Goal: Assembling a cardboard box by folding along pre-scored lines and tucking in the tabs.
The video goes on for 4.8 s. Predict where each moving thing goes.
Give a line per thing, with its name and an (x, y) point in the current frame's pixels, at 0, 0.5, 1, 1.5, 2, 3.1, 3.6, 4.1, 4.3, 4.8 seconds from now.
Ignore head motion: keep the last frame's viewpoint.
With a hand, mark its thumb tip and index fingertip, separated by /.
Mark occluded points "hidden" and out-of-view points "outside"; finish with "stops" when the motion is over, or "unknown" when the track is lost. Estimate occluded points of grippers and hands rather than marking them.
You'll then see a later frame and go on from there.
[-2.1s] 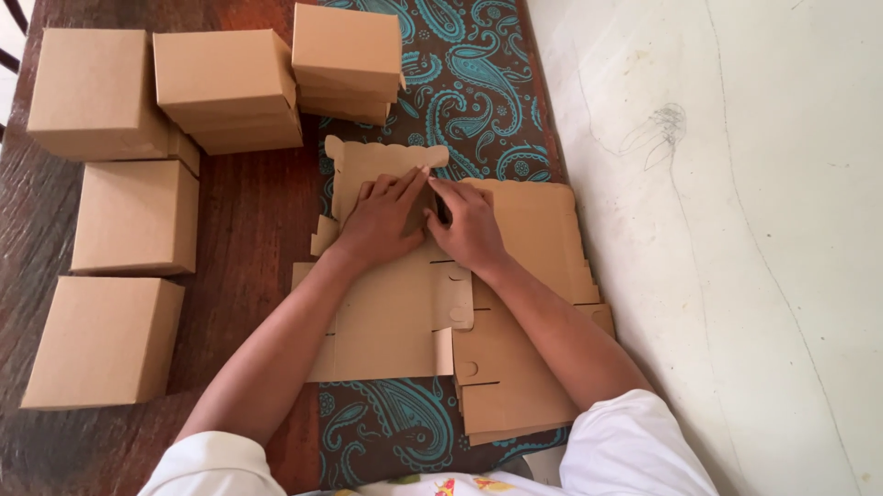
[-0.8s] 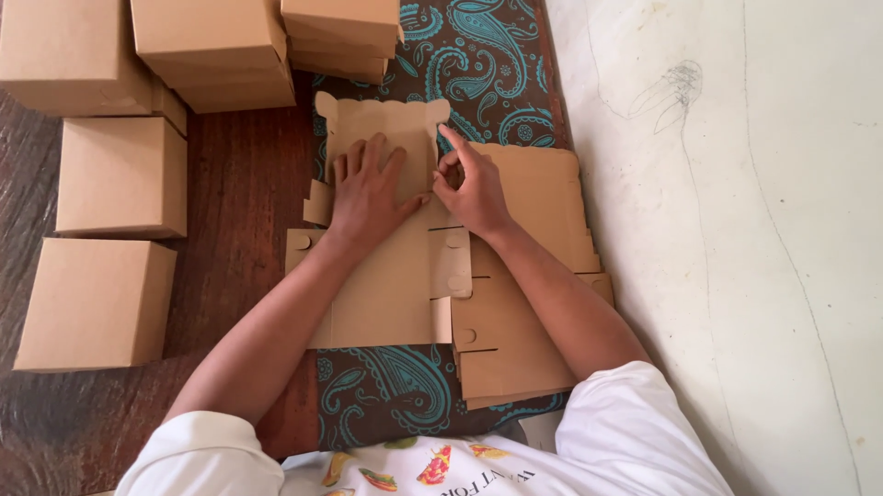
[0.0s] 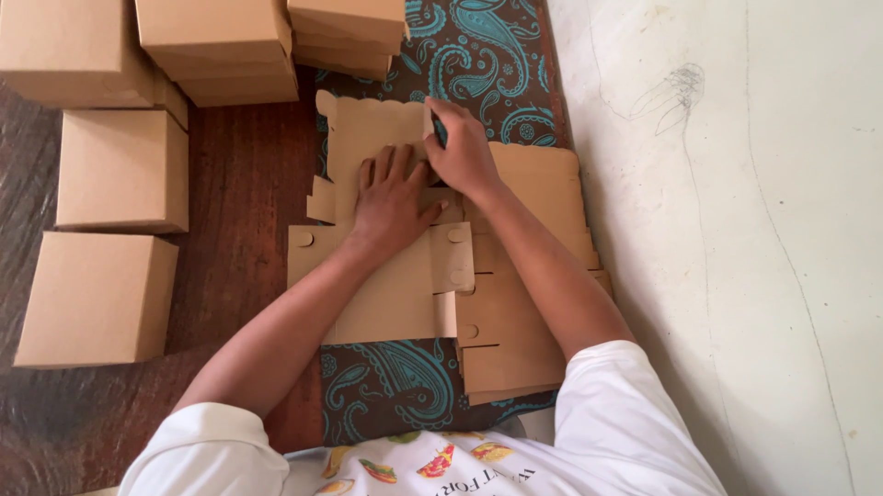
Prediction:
brown cardboard clamshell box blank: (382, 220) (381, 219) (380, 222) (379, 242) stops
left hand: (441, 204)/(425, 170) (441, 208)/(438, 167) (408, 185)/(405, 172) (398, 186)/(394, 170) (394, 186)/(414, 151) (404, 192)/(419, 147) (416, 198)/(418, 149) (414, 189)/(420, 150) (414, 184)/(414, 154) (412, 187)/(418, 162)
right hand: (430, 131)/(430, 97) (435, 124)/(426, 93) (437, 151)/(426, 132) (418, 167)/(410, 163) (418, 172)/(410, 168) (423, 148)/(413, 136) (422, 147)/(414, 136) (428, 144)/(427, 138) (431, 145)/(425, 136) (420, 147)/(421, 142)

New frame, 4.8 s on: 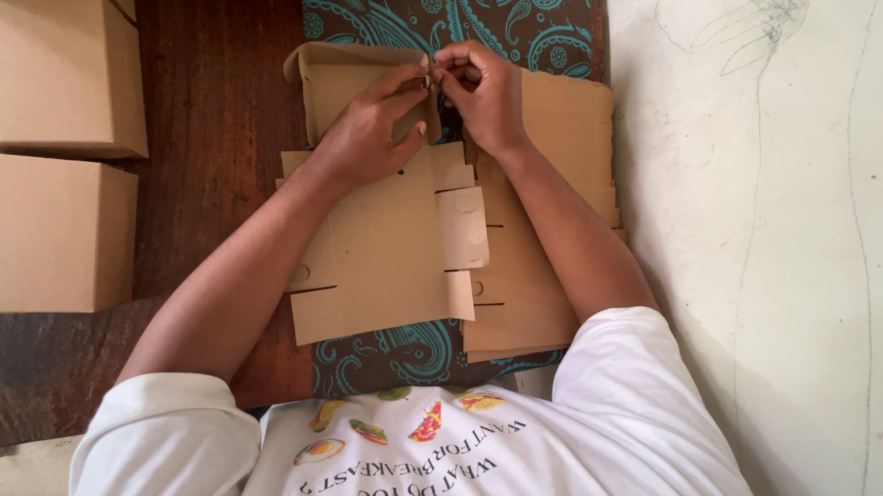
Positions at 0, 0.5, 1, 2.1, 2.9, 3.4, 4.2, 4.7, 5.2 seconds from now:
left hand: (421, 121)/(429, 89) (401, 92)/(408, 87) (288, 81)/(246, 58) (295, 71)/(306, 57) (294, 69)/(296, 53) (295, 69)/(295, 56) (296, 74)/(306, 53) (303, 77)/(308, 53) (382, 161)/(392, 126)
right hand: (434, 68)/(435, 63) (419, 75)/(409, 65) (427, 77)/(415, 73) (360, 115)/(313, 56) (357, 130)/(322, 58) (352, 137)/(311, 77) (349, 144)/(309, 69) (348, 141)/(312, 89) (416, 95)/(403, 84)

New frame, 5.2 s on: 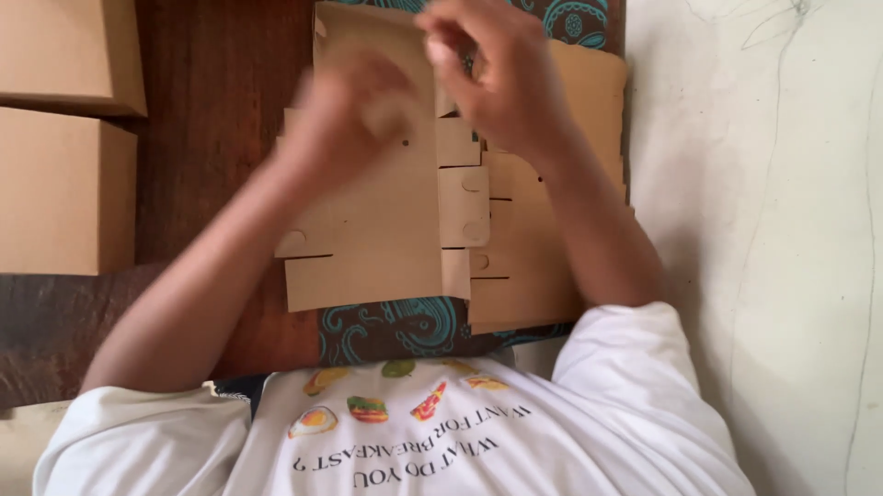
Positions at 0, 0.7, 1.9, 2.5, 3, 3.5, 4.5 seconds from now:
brown cardboard clamshell box blank: (379, 152) (388, 159) (401, 153) (402, 155) (408, 153) (409, 155) (415, 153)
left hand: (392, 127)/(403, 90) (435, 245)/(440, 138) (444, 235)/(469, 154) (444, 235)/(469, 156) (446, 239)/(470, 155) (450, 237)/(474, 162) (452, 238)/(478, 182)
right hand: (435, 54)/(421, 42) (451, 166)/(456, 161) (486, 168)/(486, 137) (486, 169)/(486, 144) (480, 175)/(479, 149) (487, 168)/(486, 139) (482, 169)/(487, 151)

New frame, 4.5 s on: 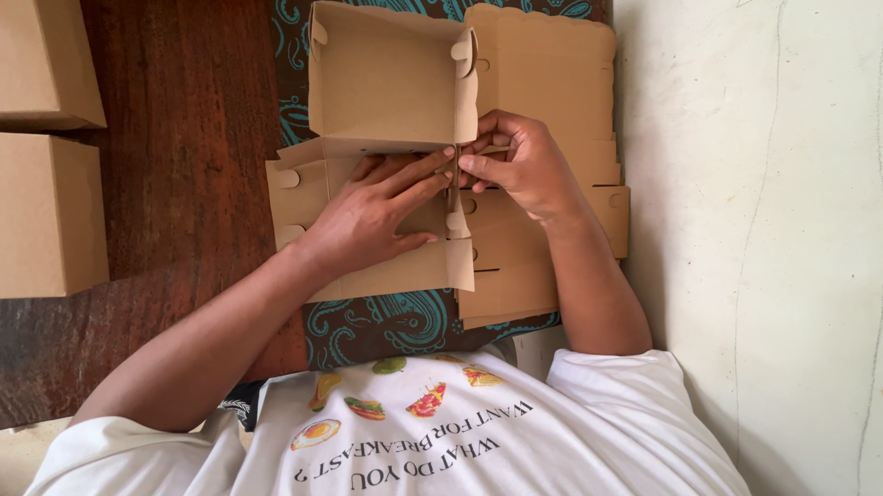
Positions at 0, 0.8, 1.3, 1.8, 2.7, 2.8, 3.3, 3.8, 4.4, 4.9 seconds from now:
brown cardboard clamshell box blank: (385, 152) (377, 121) (366, 117) (385, 112) (381, 113) (381, 114) (382, 114) (382, 115) (374, 120) (373, 122)
left hand: (433, 236)/(452, 178) (318, 125)/(286, 100) (307, 130)/(292, 125) (315, 152)/(304, 115) (278, 127)/(270, 99) (283, 126)/(272, 98) (290, 123)/(279, 98) (293, 128)/(279, 111) (287, 134)/(272, 119) (280, 128)/(287, 110)
right hand: (458, 163)/(462, 142) (456, 136)/(460, 115) (435, 119)/(443, 79) (336, 200)/(311, 135) (328, 213)/(311, 140) (328, 213)/(313, 143) (331, 212)/(316, 152) (335, 210)/(328, 170) (325, 224)/(307, 150) (321, 217)/(315, 139)

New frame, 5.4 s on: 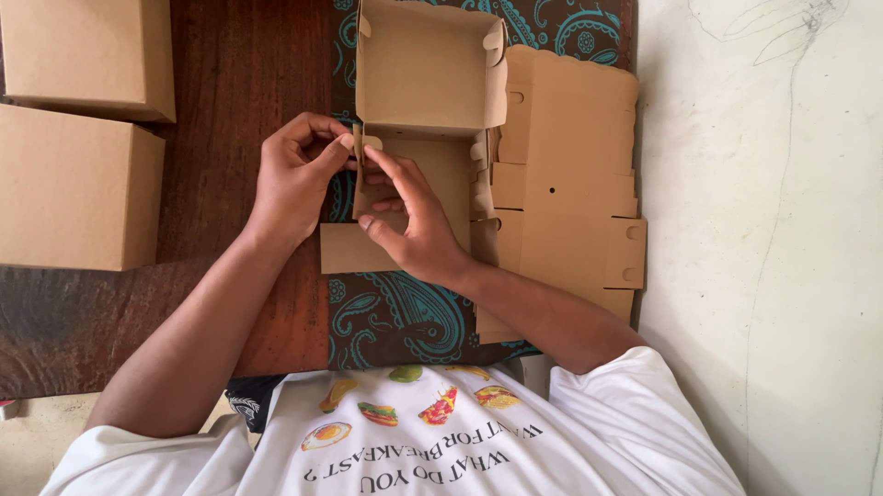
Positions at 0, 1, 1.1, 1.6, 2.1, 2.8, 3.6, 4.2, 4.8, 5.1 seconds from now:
brown cardboard clamshell box blank: (422, 138) (417, 127) (415, 116) (413, 94) (416, 91) (438, 79) (420, 101) (422, 98) (435, 83) (443, 82)
left hand: (347, 134)/(349, 131) (343, 148)/(344, 100) (339, 135)/(343, 91) (480, 228)/(508, 195) (475, 200)/(475, 168) (480, 207)/(491, 191) (475, 197)/(481, 168) (465, 203)/(491, 172) (468, 208)/(496, 175) (472, 208)/(495, 173)
right hand: (363, 219)/(369, 147) (375, 236)/(366, 166) (413, 202)/(395, 164) (487, 139)/(475, 112) (494, 136)/(482, 129) (507, 184)/(486, 147) (495, 186)/(476, 162) (494, 169)/(484, 137) (502, 170)/(486, 143) (500, 178)/(489, 156)

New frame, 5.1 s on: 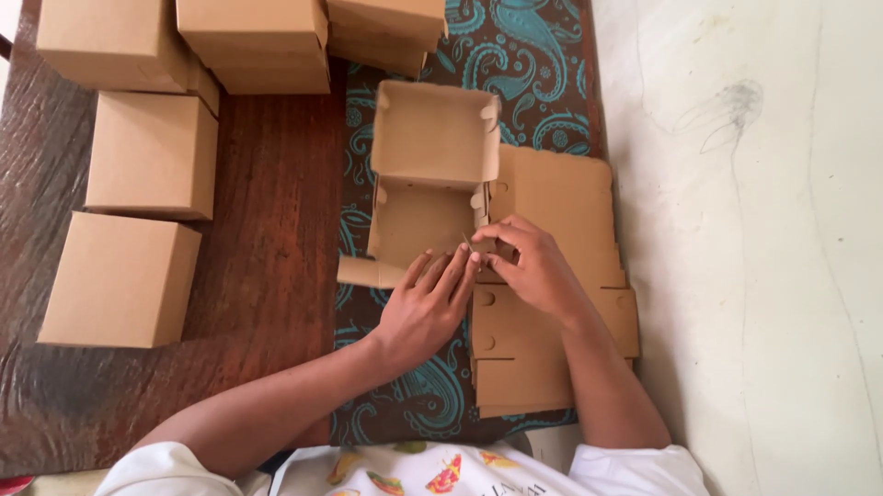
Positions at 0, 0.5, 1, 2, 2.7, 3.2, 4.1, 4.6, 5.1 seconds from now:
brown cardboard clamshell box blank: (430, 183) (425, 183) (429, 182) (429, 180) (429, 186) (428, 184) (452, 151) (438, 164) (420, 181)
left hand: (459, 286)/(476, 256) (467, 294)/(478, 264) (468, 298)/(477, 265) (470, 299)/(473, 259) (471, 301)/(473, 270) (471, 305)/(474, 270) (375, 241)/(377, 241) (393, 253)/(381, 244) (390, 259)/(379, 260)
right hand: (485, 259)/(474, 240) (484, 260)/(471, 239) (482, 262)/(468, 243) (491, 254)/(486, 238) (485, 264)/(476, 256) (478, 267)/(476, 252) (512, 226)/(513, 225) (478, 241)/(479, 230) (391, 293)/(403, 298)

